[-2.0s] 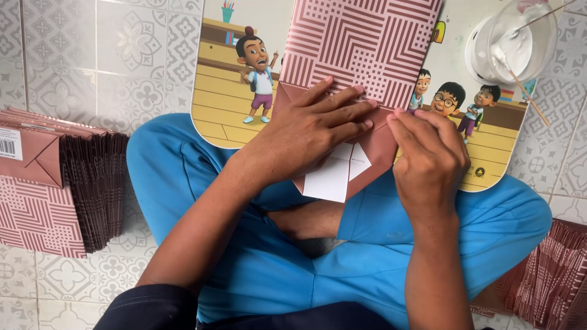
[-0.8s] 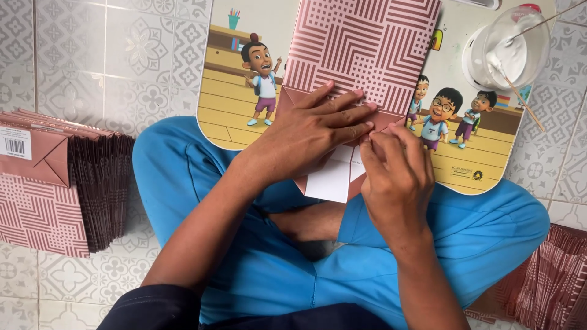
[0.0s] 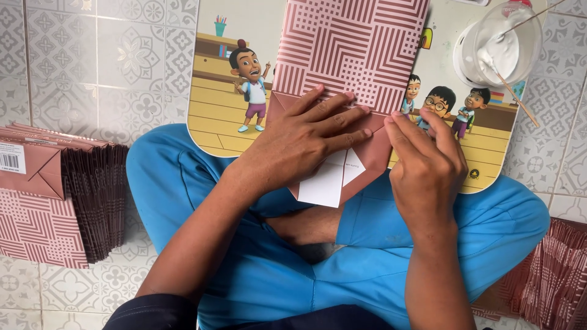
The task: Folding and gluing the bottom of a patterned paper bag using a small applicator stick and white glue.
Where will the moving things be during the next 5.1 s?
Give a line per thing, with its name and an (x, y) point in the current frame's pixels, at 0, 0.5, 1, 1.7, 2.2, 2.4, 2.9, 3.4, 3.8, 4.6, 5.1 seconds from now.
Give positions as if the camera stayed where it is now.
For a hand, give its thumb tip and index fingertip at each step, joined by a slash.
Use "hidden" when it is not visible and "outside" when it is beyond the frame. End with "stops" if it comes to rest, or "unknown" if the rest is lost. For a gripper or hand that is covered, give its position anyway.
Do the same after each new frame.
left hand: (334, 145)/(366, 124) (332, 147)/(360, 120) (327, 144)/(357, 115) (329, 146)/(360, 117) (334, 145)/(365, 122) (336, 144)/(364, 118) (338, 145)/(363, 118) (334, 146)/(360, 118) (336, 146)/(361, 117) (331, 147)/(355, 116) (324, 137)/(325, 120)
right hand: (403, 137)/(388, 119) (380, 139)/(372, 130) (367, 152)/(356, 142) (351, 165)/(343, 156) (388, 148)/(375, 126) (380, 138)/(373, 124) (378, 149)/(369, 132) (362, 152)/(356, 144) (360, 160)/(346, 149) (358, 167)/(341, 154) (360, 167)/(347, 141)

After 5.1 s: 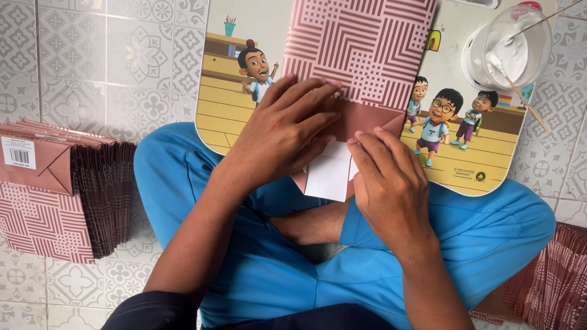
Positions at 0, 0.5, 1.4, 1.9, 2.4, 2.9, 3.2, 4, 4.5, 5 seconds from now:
pink patterned paper bag: (345, 84) (353, 73) stops
thin wooden glue applicator stick: (520, 93) (520, 93) (520, 93) (518, 96) (525, 91) (547, 87) (554, 85) (538, 89) (559, 91) (485, 135)
left hand: (330, 137)/(330, 119) (323, 153)/(328, 99) (324, 149)/(321, 108) (319, 142)/(322, 110) (320, 144)/(324, 111) (300, 153)/(325, 107) stops
right hand: (365, 167)/(352, 140) (381, 159)/(364, 136) (513, 119)/(562, 84) (508, 114)/(535, 92) (530, 101)/(538, 94) (557, 95)/(570, 93) (575, 92)/(584, 94) (547, 89)/(554, 90) outside (554, 151)/(550, 143)

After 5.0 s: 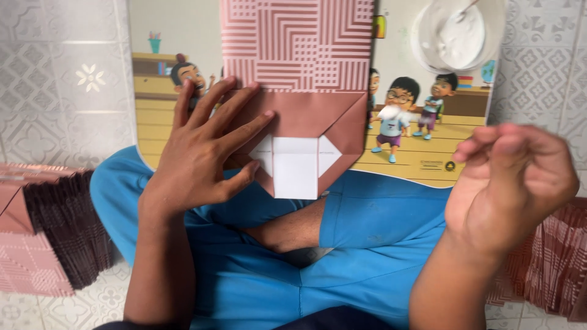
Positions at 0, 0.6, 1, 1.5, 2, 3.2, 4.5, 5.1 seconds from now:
pink patterned paper bag: (297, 76) (290, 84) (287, 85) stops
thin wooden glue applicator stick: (440, 131) (341, 199) (332, 202) (331, 204) (332, 204) (335, 212) (331, 220) (326, 216)
right hand: (513, 145)/(512, 133) (364, 205)/(373, 195) (355, 207)/(364, 198) (346, 208)/(357, 201) (348, 208)/(359, 202) (353, 212)/(366, 217) (347, 219)/(353, 227) (344, 216)/(352, 222)

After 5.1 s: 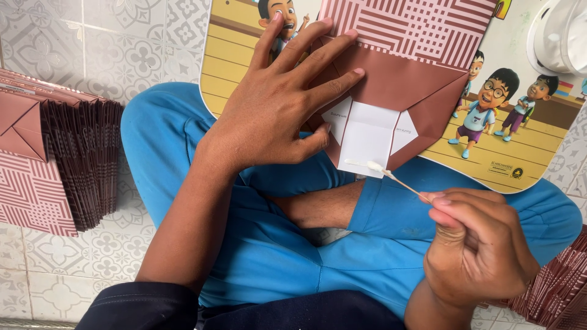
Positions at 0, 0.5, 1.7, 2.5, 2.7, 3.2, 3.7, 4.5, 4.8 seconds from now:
pink patterned paper bag: (395, 40) (395, 42) (406, 38) (403, 33) (403, 34) (401, 34) (407, 35) stops
thin wooden glue applicator stick: (415, 191) (415, 189) outside outside outside outside (503, 179) (481, 174) (476, 174)
right hand: (432, 193)/(444, 202) (432, 191)/(446, 198) outside outside outside outside (550, 189)/(584, 158) (515, 182)/(553, 152) (508, 182)/(545, 152)

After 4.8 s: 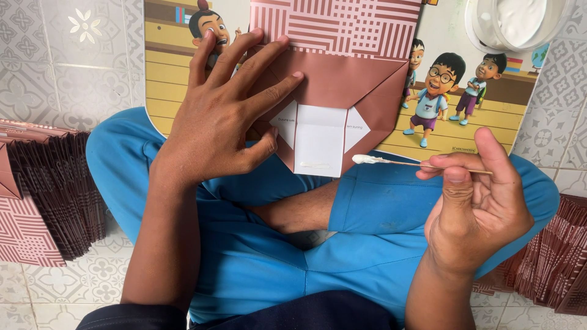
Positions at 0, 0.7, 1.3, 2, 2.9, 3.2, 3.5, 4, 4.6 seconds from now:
thin wooden glue applicator stick: (423, 165) (428, 163) (419, 171) (421, 168) (424, 165) (420, 168) (467, 166) outside outside
left hand: (264, 142)/(302, 80) (265, 141)/(302, 80) (267, 143)/(302, 81) (266, 143)/(301, 82) (265, 144)/(302, 83) (267, 145)/(302, 83) (265, 144)/(303, 83) (264, 141)/(299, 79) (268, 140)/(289, 82)
right hand: (452, 170)/(485, 136) (454, 166)/(490, 137) (445, 176)/(485, 150) (446, 171)/(480, 154) (450, 167)/(487, 145) (446, 172)/(484, 149) (503, 175)/(568, 149) outside outside

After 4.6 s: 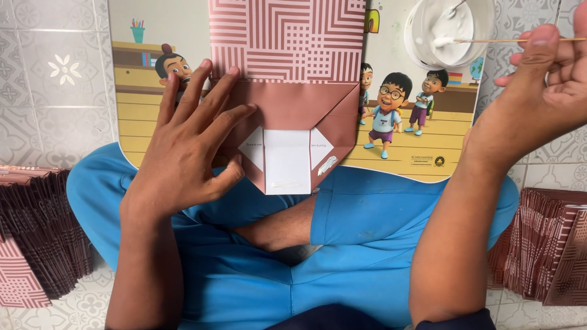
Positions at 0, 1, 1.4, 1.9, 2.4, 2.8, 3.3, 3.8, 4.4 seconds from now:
pink patterned paper bag: (286, 68) (287, 70) (296, 75) stops
thin wooden glue applicator stick: (510, 40) (387, 125) (340, 157) (312, 156) (314, 157) (314, 161) (318, 166) (320, 164) (309, 168)
left hand: (237, 164)/(253, 109) (248, 163)/(241, 103) (248, 177)/(250, 104) (252, 179)/(250, 105) stops

